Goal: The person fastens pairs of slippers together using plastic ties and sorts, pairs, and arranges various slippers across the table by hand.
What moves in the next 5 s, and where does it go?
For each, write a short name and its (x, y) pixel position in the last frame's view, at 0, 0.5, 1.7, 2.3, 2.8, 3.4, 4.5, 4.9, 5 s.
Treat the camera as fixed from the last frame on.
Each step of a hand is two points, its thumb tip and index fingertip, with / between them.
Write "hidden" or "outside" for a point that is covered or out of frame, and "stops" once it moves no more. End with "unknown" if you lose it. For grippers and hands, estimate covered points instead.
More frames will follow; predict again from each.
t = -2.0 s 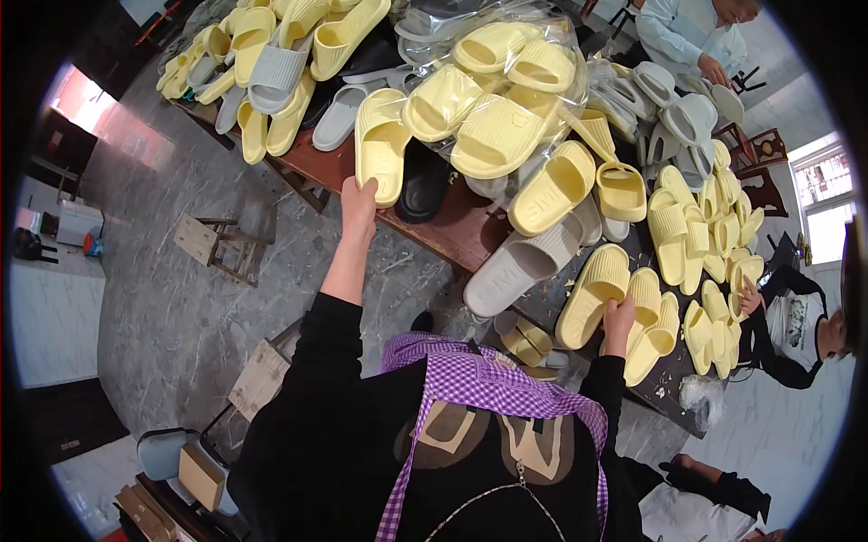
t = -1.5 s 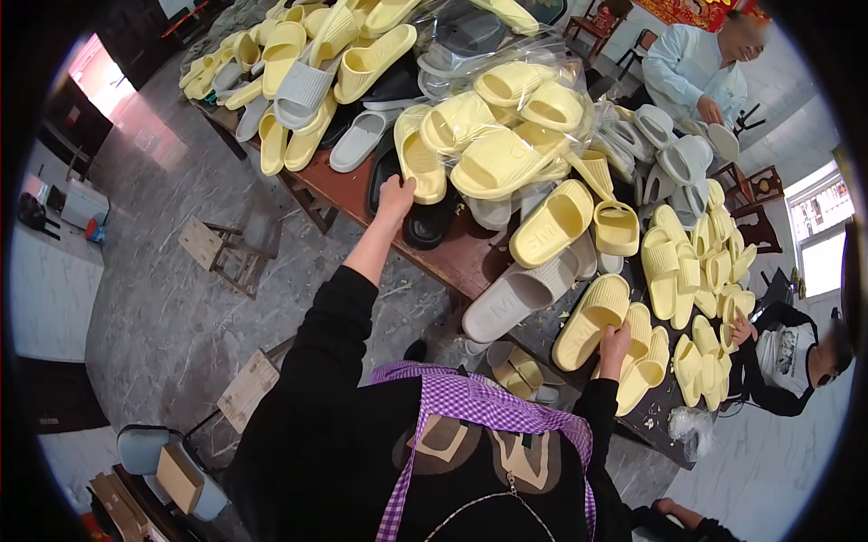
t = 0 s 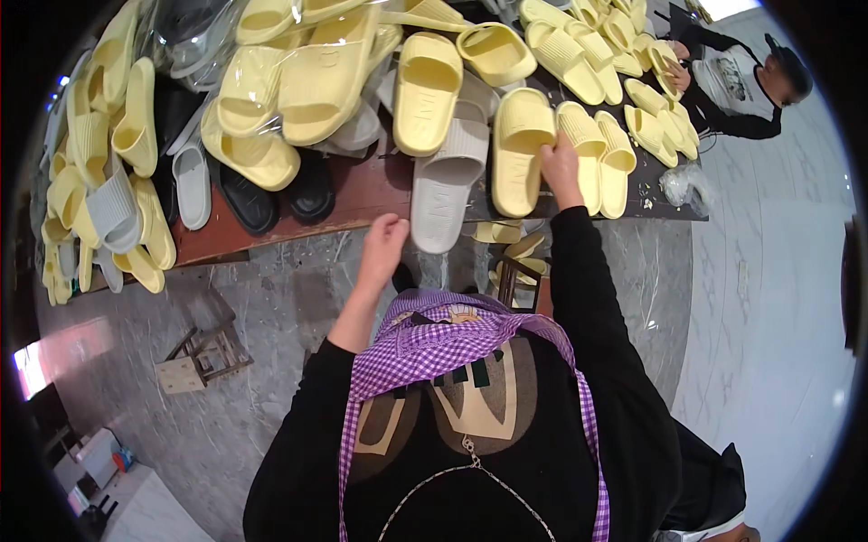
yellow slipper: (521, 150) (536, 176) stops
light gray slipper: (449, 176) (480, 194) (386, 194) (406, 189) (383, 189) (518, 225) (536, 100) (514, 109) (497, 64)
yellow slipper: (496, 53) (496, 53) (451, 36) (425, 61) stops
left hand: (397, 223)/(391, 216) (470, 256)/(468, 244) (394, 261)/(388, 245) (421, 248)/(415, 238) (412, 247)/(420, 233) (543, 288)/(538, 264) (565, 151)/(557, 144) (546, 163)/(531, 154) (540, 126)/(527, 124)
right hand: (549, 145)/(554, 134) (552, 166)/(558, 152) (422, 95)/(446, 57) (489, 73)/(483, 66) (588, 194)/(583, 187) (577, 314)/(574, 305) (616, 400)/(615, 405) (660, 361)/(658, 363) (671, 342)/(668, 342)

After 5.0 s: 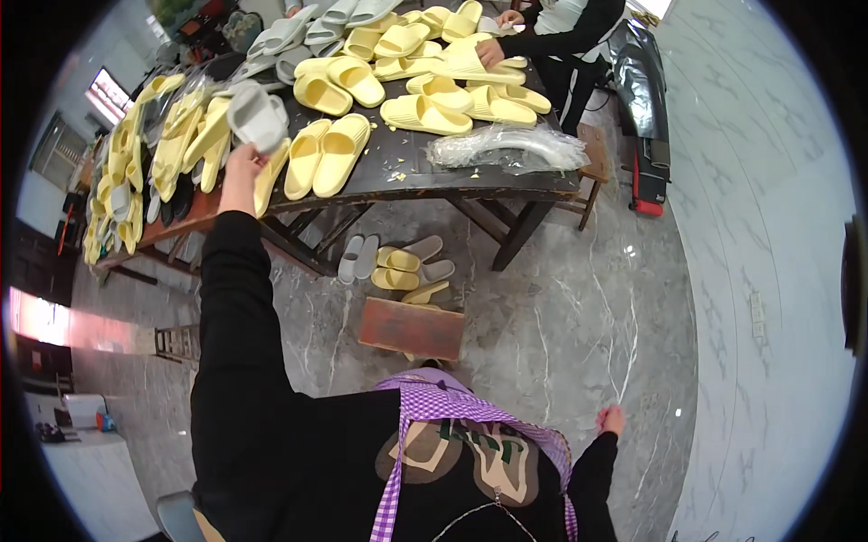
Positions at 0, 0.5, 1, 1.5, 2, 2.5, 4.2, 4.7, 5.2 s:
light gray slipper: (256, 118) (294, 108) stops
pair of yellow slippers: (475, 62) (475, 62) (475, 62) (475, 62) (483, 77) (488, 64) (486, 37) stops
pair of yellow slippers: (506, 103) (506, 103) (506, 103) (506, 103) (506, 103) (506, 103) (502, 104) (519, 93) (495, 52)
left hand: (254, 143)/(255, 145) (572, 250)/(572, 227) (653, 206)/(653, 204) (645, 174)/(641, 171) (582, 125)/(579, 121) (554, 139)/(552, 136) (491, 123)/(481, 129) (501, 116)/(489, 116) (514, 109)/(502, 105)
right hand: (609, 407)/(604, 407) (621, 155)/(621, 158) (630, 126)/(634, 126) (566, 86)/(564, 81) (477, 79)/(481, 82) (482, 66)/(484, 67) (506, 110)/(507, 106) (519, 89)/(525, 88) (506, 52)/(513, 50)

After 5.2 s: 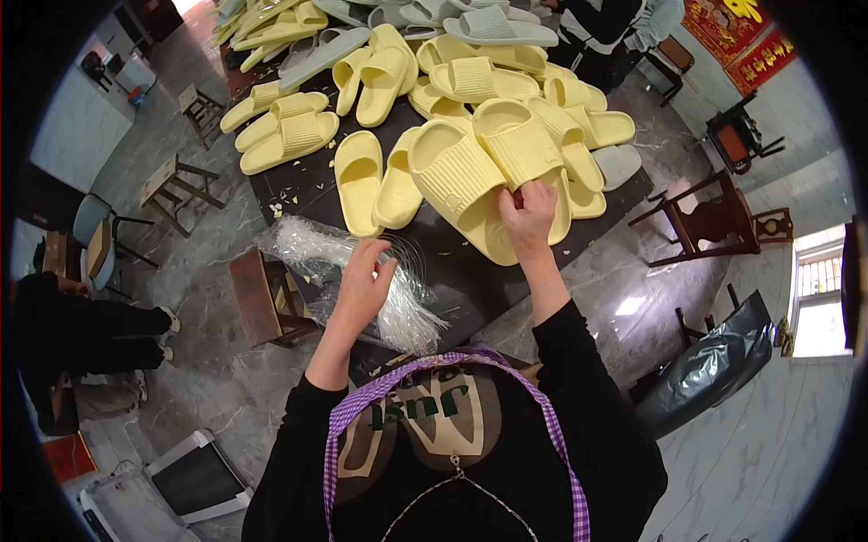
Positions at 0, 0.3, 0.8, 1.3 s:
pair of yellow slippers: (488, 176) (465, 148) (439, 22) (435, 39)
left hand: (392, 263)/(387, 245) (349, 257)/(344, 239) (292, 262)/(287, 247) unknown
right hand: (504, 190)/(515, 198) (480, 150)/(492, 156) (442, 14)/(452, 17) (439, 35)/(449, 29)

